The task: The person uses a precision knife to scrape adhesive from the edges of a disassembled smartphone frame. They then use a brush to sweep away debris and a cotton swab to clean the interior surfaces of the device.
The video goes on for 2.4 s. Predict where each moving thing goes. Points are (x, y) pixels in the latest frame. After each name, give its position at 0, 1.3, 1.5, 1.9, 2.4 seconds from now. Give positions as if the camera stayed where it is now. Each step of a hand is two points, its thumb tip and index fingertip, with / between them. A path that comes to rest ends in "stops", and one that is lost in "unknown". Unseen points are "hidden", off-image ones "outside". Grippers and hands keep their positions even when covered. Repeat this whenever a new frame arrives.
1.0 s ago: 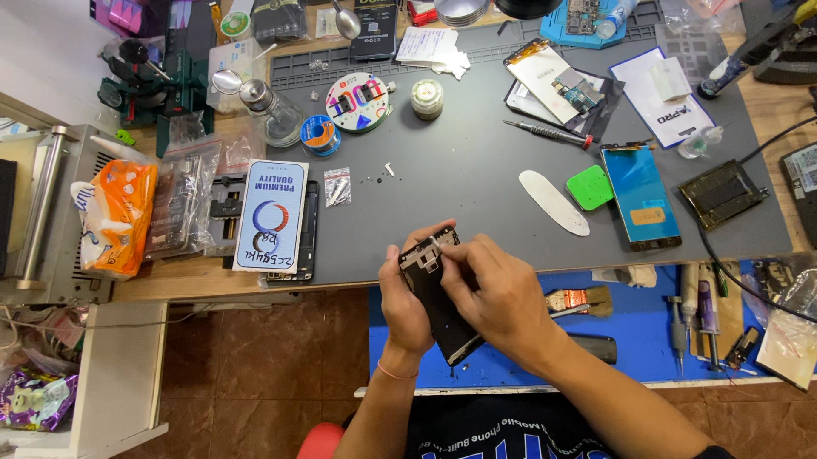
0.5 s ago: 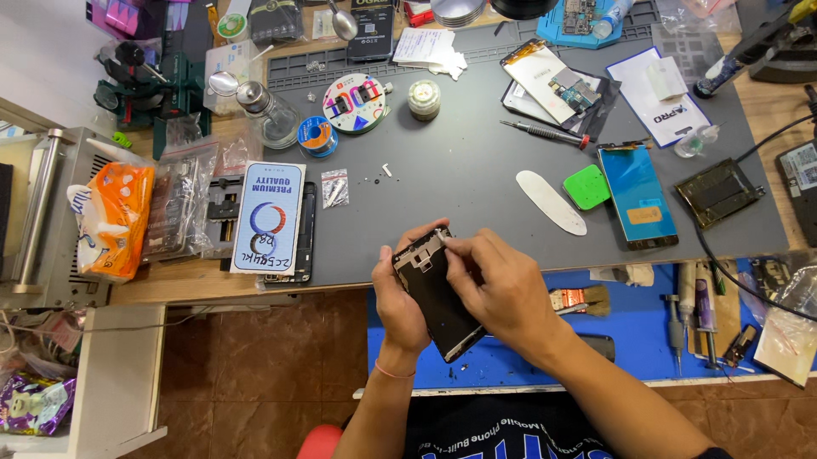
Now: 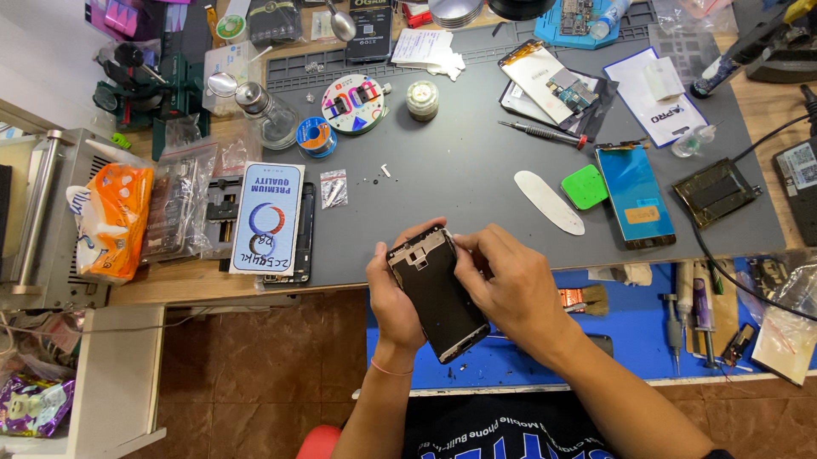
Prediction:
black smartphone frame: (437, 295) (407, 269) (411, 266) (432, 288) (454, 321)
wooden brush with red-tipped handle: (567, 300) (567, 300) (567, 300) (575, 324) (645, 433)
left hand: (384, 243)/(442, 215) (339, 242)/(393, 205) (338, 243)/(392, 202) (367, 257)/(424, 223) (403, 290)/(455, 255)
right hand: (459, 247)/(457, 250) (516, 283)/(526, 290) (546, 308)/(566, 325) (558, 314)/(566, 301) (569, 343)/(605, 330)

